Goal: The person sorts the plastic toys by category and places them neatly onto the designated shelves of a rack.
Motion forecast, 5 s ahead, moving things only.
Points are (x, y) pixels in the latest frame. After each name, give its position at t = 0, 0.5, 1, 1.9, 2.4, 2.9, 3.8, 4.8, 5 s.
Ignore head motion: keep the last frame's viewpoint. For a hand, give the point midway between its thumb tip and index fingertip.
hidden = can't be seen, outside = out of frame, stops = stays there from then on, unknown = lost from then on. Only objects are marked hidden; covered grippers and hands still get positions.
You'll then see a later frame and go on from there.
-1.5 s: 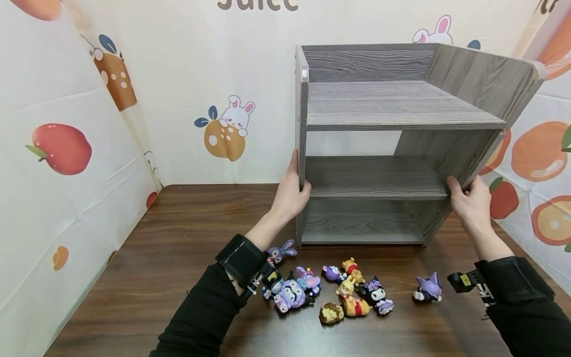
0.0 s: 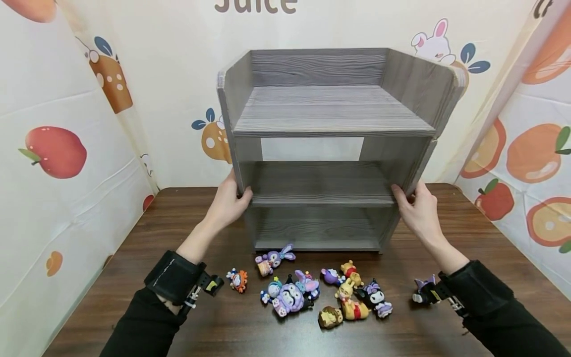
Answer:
gray wooden shelf rack: (323, 172) (310, 172) stops
pale yellow tiger figurine: (345, 290) (345, 290) (345, 290) (345, 290) (345, 290) (346, 289) (352, 280) (396, 199) (400, 171)
left hand: (246, 176) (233, 179) (234, 180) (234, 182) stops
right hand: (402, 183) (387, 179) (385, 183) (370, 244) (347, 281) (343, 290) (350, 282) (397, 201) (402, 173)

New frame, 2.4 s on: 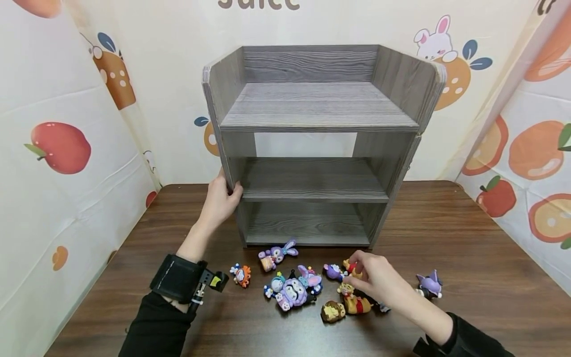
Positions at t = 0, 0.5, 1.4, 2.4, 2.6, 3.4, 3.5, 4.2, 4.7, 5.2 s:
pale yellow tiger figurine: (346, 288) (348, 284) (353, 274) (397, 192) (402, 164) (404, 95) (403, 93) (395, 99) stops
right hand: (348, 275) (344, 285) (352, 277) (399, 195) (403, 167) (405, 93) (404, 91) (400, 92) stops

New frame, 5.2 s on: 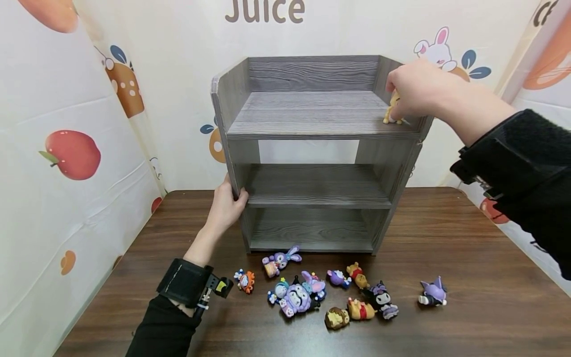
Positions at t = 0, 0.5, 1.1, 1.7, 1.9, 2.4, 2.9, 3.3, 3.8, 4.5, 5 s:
right hand: (396, 100) (395, 99) (401, 109) (389, 203) (382, 223) (369, 256) (363, 268) (358, 275) (357, 274) (370, 277) (369, 275)

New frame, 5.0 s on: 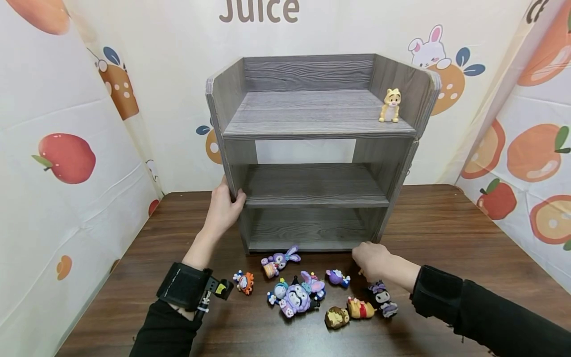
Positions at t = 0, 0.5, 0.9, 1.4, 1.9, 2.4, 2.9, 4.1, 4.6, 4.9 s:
Winnie the Pooh figurine: (363, 272) (367, 270) (368, 270) (369, 269) (372, 262) (375, 246) (381, 213) (360, 106) (353, 104) (350, 105)
right hand: (368, 274) (366, 267) (369, 266) (369, 268) (370, 261) (373, 245) (382, 210) (360, 94) (352, 92) (349, 94)

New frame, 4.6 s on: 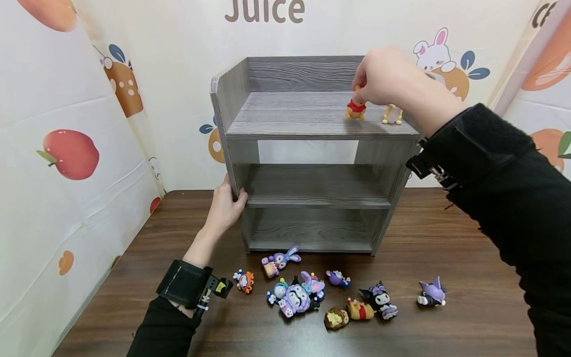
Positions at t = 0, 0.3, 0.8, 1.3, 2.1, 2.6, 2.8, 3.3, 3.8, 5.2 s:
right hand: (357, 93) (353, 94) (349, 93) (350, 89) (368, 85) (356, 179) (342, 220) (345, 277) (355, 316) (365, 317)

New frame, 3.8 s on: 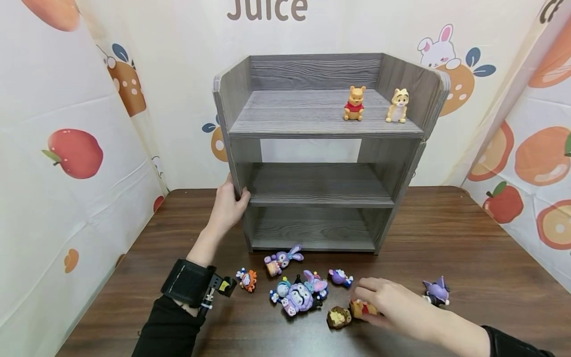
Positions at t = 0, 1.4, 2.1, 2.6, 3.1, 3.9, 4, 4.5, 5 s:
right hand: (358, 315) (368, 316) (362, 316) (367, 319) (371, 318) (368, 317) (368, 317) (363, 308) (366, 309)

